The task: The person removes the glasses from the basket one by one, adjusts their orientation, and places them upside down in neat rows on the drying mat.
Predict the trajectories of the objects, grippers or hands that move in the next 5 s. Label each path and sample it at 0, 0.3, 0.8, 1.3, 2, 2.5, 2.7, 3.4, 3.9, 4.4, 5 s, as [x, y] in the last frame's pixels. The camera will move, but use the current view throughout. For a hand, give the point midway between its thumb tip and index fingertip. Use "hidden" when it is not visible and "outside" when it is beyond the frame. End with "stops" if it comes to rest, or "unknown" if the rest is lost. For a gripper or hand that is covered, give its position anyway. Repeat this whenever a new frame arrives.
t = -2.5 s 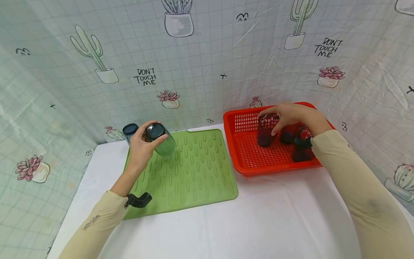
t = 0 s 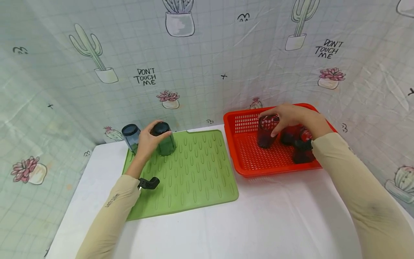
dark translucent drinking glass: [267, 131] [267, 131] [267, 131] [267, 131] [267, 132] [267, 132] [267, 132] [267, 133] [267, 133] [264, 133] [258, 133]
left hand: [165, 126] [163, 126] [163, 128] [162, 129] [163, 128] [162, 127] [164, 129] [189, 145] [200, 148] [214, 152] [229, 146]

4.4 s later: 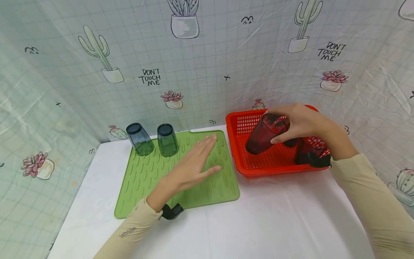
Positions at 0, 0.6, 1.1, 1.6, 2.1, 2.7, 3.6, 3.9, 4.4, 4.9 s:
dark translucent drinking glass: [266, 134] [260, 133] [259, 133] [256, 132] [255, 132] [252, 134] [252, 138] [251, 139] [248, 142] [249, 145]
left hand: [217, 151] [232, 145] [240, 141] [242, 139] [242, 142] [239, 141] [239, 144] [239, 144] [241, 146] [243, 148]
right hand: [267, 129] [264, 126] [263, 125] [261, 125] [262, 126] [262, 124] [252, 135] [251, 138] [251, 142] [256, 145]

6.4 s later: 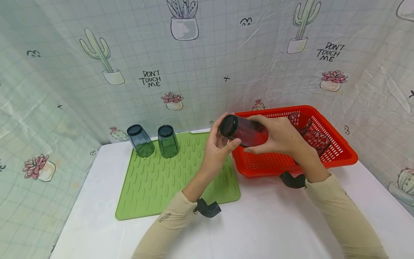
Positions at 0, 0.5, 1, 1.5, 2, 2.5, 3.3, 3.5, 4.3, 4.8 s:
dark translucent drinking glass: [245, 131] [239, 131] [235, 133] [224, 138] [217, 138] [209, 138] [201, 139] [200, 139] [194, 139] [194, 138]
left hand: [232, 126] [232, 121] [229, 124] [220, 128] [212, 129] [205, 130] [199, 132] [197, 132] [193, 133] [194, 130]
right hand: [245, 136] [242, 139] [237, 138] [246, 142] [263, 141] [274, 142] [288, 140] [293, 139] [310, 139] [309, 139]

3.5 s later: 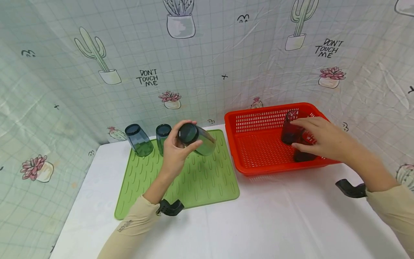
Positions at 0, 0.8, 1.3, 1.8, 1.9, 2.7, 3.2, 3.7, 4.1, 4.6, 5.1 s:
left hand: [195, 131] [191, 133] [192, 129] [194, 123] [194, 122] [197, 126] [195, 127] [191, 126] [188, 125] [193, 141] [201, 147]
right hand: [291, 137] [308, 137] [308, 137] [306, 138] [306, 138] [306, 138] [305, 138] [311, 139] [309, 140] [305, 140] [302, 140]

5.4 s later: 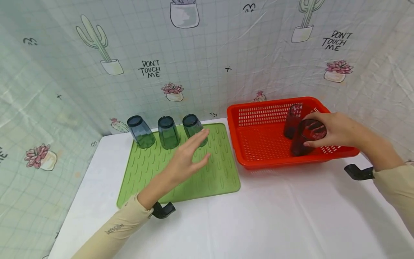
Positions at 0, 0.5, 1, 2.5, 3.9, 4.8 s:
dark translucent drinking glass: [308, 137] [307, 138] [299, 137] [281, 137] [265, 140] [261, 143]
left hand: [208, 143] [215, 144] [225, 143] [255, 144] [251, 143] [247, 141]
right hand: [305, 134] [304, 136] [299, 135] [284, 130] [279, 138] [264, 143]

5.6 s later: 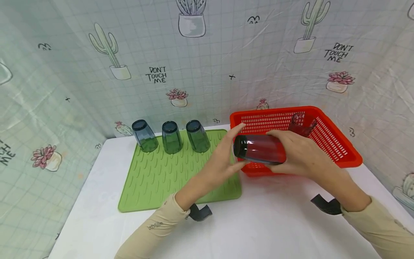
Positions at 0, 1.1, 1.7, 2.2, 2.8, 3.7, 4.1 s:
dark translucent drinking glass: [260, 148] [248, 139] [240, 139] [213, 141] [191, 149] [176, 154] [169, 155]
left hand: [247, 145] [237, 127] [232, 130] [208, 137] [188, 144] [174, 149] [167, 150]
right hand: [267, 151] [253, 143] [254, 140] [285, 118] [295, 113] [292, 122] [295, 124]

